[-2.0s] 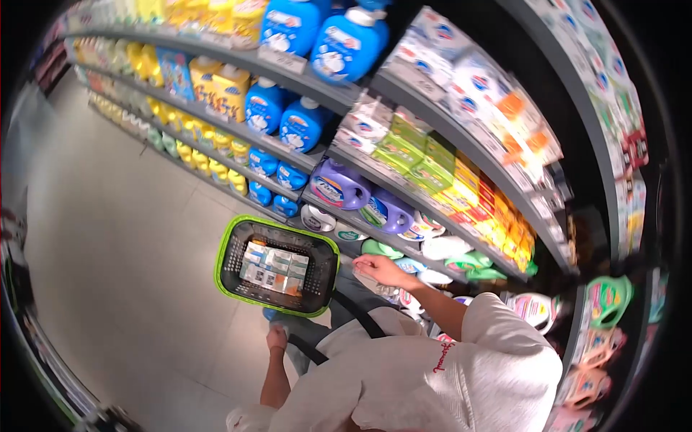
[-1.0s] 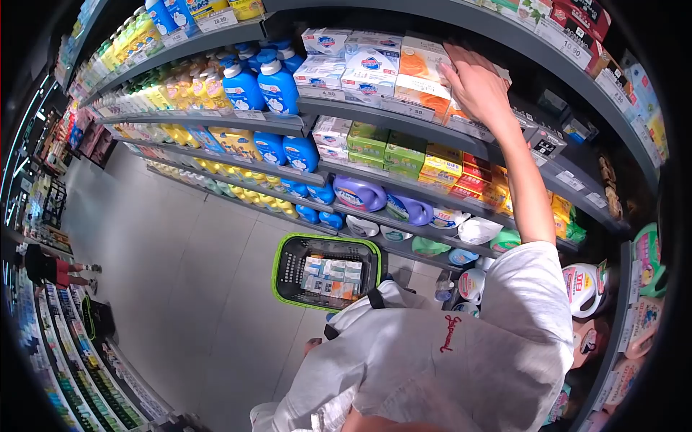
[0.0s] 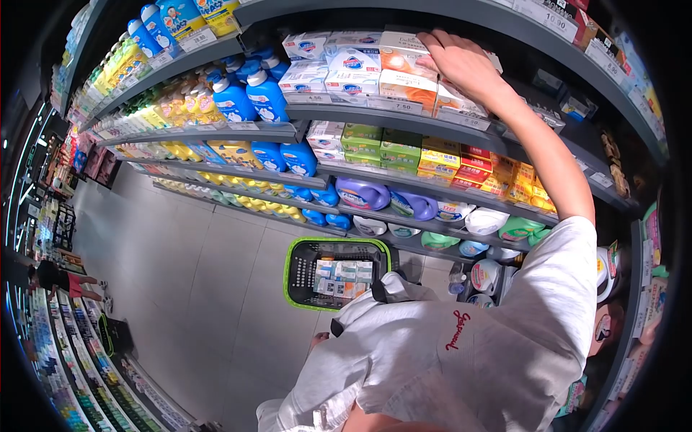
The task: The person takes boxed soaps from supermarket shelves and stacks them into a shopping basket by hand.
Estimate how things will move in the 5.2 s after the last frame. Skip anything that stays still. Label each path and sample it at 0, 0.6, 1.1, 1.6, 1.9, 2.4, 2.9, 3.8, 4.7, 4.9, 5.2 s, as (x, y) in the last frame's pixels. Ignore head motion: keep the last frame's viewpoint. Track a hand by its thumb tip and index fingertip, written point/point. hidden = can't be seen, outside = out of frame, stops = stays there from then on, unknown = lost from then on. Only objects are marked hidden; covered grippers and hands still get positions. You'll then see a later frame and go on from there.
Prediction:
white and orange soap box: (408, 54) (392, 172) (320, 286) (323, 310) (311, 299) (331, 301) (329, 295) (330, 283) (339, 283) stops
white and orange soap box: (479, 65) (446, 198) (364, 299) (376, 291) (376, 290) stops
left hand: (324, 329)/(326, 331) (316, 317)/(314, 313) (322, 284)/(312, 280) (322, 308)/(312, 311) (311, 299)/(301, 300) (344, 311)/(336, 313) (346, 308)/(337, 311) (344, 295)/(335, 298) (344, 284)/(335, 288) stops
right hand: (422, 62)/(425, 35) (416, 172)/(405, 144) (330, 276)/(331, 270) (363, 288)/(364, 276) (357, 285)/(368, 276) (355, 285)/(363, 273) (363, 291)/(367, 281) (375, 288)/(371, 288) (366, 284)/(367, 285) stops

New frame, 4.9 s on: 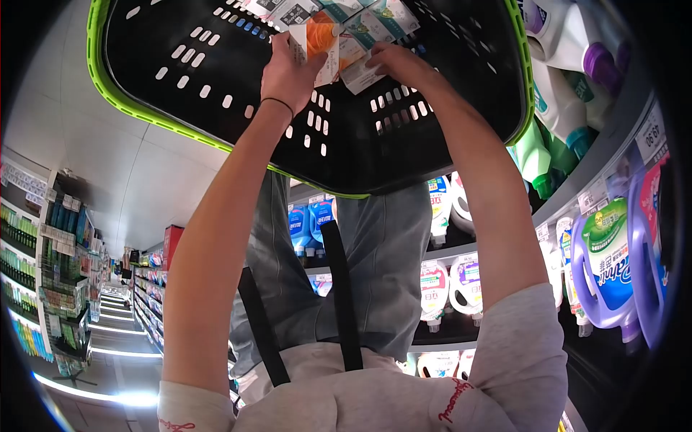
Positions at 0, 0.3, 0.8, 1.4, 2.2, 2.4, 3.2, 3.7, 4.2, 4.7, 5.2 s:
white and orange soap box: (316, 50) (319, 52) (319, 50) (312, 53) (352, 35) (349, 31) outside outside outside stops
left hand: (325, 57)/(289, 39) (328, 60)/(290, 41) (329, 59)/(293, 41) (322, 60)/(286, 42) (352, 38)/(332, 20) (348, 33)/(325, 16) (248, 225)/(253, 206) (251, 213)/(259, 193) (275, 216)/(277, 192) (210, 282)/(206, 244) (200, 363)/(196, 327)
right hand: (375, 64)/(370, 60) (375, 66)/(369, 65) (381, 75)/(364, 62) (374, 73)/(362, 63) (364, 34)/(365, 32) (357, 37)/(354, 33) outside outside (399, 247)/(390, 226) unknown

